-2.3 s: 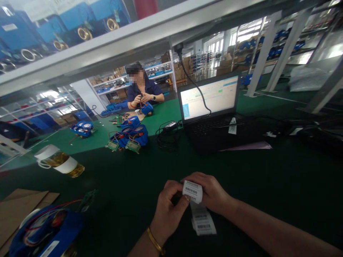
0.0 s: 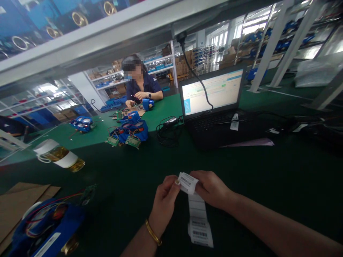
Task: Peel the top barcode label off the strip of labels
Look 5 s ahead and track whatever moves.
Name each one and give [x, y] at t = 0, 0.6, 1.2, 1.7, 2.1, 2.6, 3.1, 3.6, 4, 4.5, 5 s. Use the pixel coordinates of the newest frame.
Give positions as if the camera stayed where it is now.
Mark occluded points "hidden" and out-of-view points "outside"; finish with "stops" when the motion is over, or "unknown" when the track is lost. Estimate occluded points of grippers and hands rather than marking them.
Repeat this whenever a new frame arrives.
white barcode label strip: [195, 203] [191, 193] [189, 190] [189, 194] [190, 196] [188, 192] [189, 196] [188, 193] [188, 192] [186, 188] [188, 191]

